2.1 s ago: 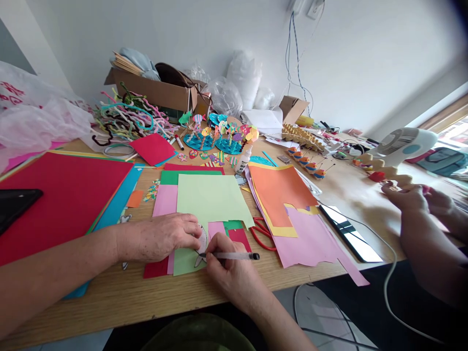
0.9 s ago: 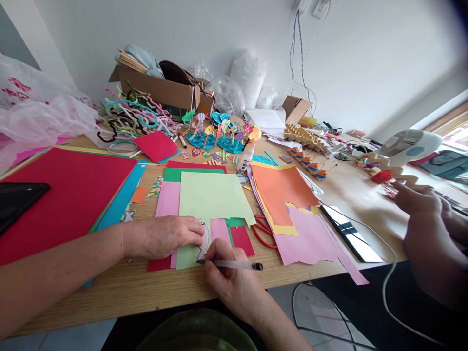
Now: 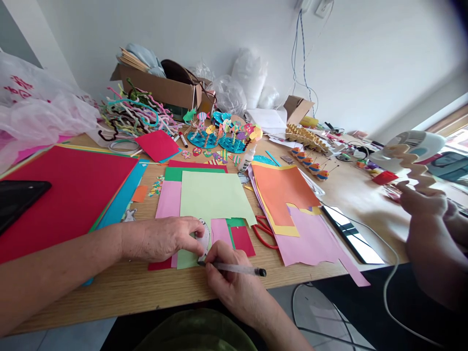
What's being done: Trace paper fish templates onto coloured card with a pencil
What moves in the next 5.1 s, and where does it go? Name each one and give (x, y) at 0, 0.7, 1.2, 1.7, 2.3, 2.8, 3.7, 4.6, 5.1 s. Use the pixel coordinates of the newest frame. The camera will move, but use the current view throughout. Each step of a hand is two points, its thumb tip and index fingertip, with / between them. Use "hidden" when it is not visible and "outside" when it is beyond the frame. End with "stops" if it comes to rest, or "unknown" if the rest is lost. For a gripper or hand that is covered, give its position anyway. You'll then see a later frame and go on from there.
grey pen with black tip: (233, 267) (236, 263) (239, 255) (238, 254) (244, 260) (247, 259) (267, 287) (266, 288) (250, 282)
long paper fish template: (204, 243) (204, 243) (204, 243) (204, 243) (204, 243) (204, 243) (209, 240) (174, 240) (114, 246)
left hand: (187, 242)/(203, 264) (187, 245)/(200, 263) (186, 243)/(201, 262) (184, 244)/(199, 262) (185, 245)/(200, 261) (185, 243)/(200, 260) (188, 234)/(205, 229) (147, 215)/(155, 231) (105, 226)/(115, 242)
right hand: (212, 268)/(209, 270) (215, 264)/(214, 268) (218, 256)/(219, 260) (217, 255)/(218, 257) (223, 260)/(223, 264) (226, 260)/(226, 264) (245, 270)/(239, 268) (246, 269)/(236, 269) (236, 269)/(226, 269)

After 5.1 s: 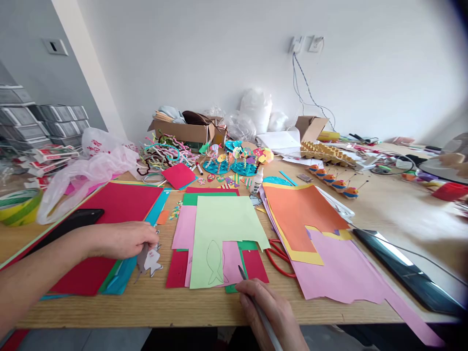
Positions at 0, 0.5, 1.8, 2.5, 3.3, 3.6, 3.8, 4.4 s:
grey pen with black tip: (259, 309) (261, 308) (262, 316) (272, 309) (284, 285) (268, 263) (285, 272) (262, 271)
light green card sheet: (222, 224) (222, 224) (223, 223) (223, 234) (203, 231) (202, 232) (201, 230) (198, 225)
right hand: (244, 293)/(234, 293) (249, 295)/(240, 293) (250, 300)/(239, 293) (245, 285)/(241, 287) (272, 267)/(261, 258) (262, 252)/(252, 242) (263, 248)/(257, 243) (247, 259)/(243, 260)

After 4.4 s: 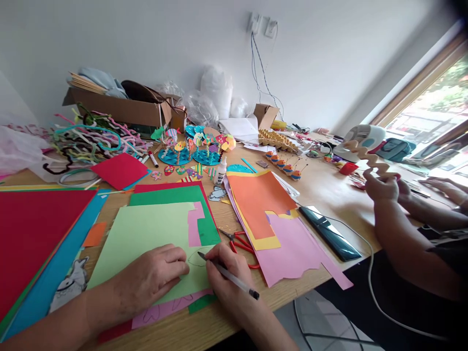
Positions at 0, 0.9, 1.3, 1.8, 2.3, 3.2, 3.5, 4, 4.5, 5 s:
right hand: (211, 265)/(208, 267) (209, 264)/(205, 268) (214, 274)/(209, 273) (214, 271)/(210, 272) (209, 264)/(204, 266) (218, 278)/(212, 278) (213, 268)/(209, 270) (210, 264)/(204, 267) (218, 277)/(213, 275) (212, 266)/(206, 268)

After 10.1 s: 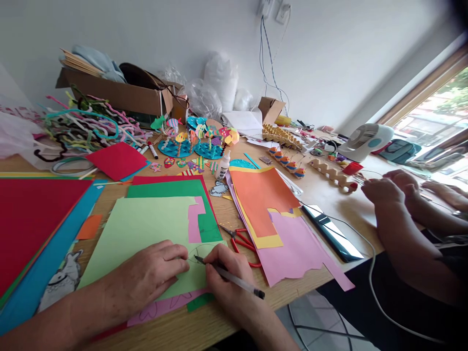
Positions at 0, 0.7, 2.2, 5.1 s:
grey pen with black tip: (229, 276) (228, 275) (229, 275) (226, 244)
left hand: (171, 269)/(187, 277) (171, 269)/(187, 278) (170, 268)/(188, 277) (104, 311)/(128, 285)
right hand: (212, 268)/(207, 270) (212, 268)/(208, 269) (212, 268)/(207, 270) (221, 240)/(209, 238)

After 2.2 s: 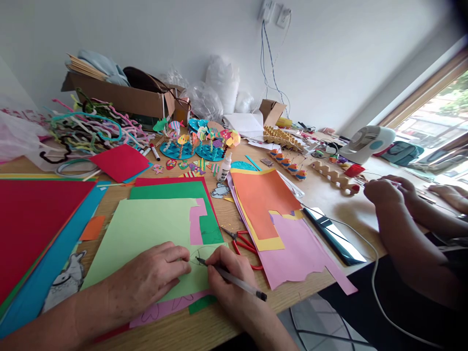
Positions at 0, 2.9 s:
grey pen with black tip: (230, 278) (228, 246)
left hand: (172, 270)/(189, 279) (107, 312)/(131, 286)
right hand: (214, 271)/(209, 272) (223, 243)/(211, 240)

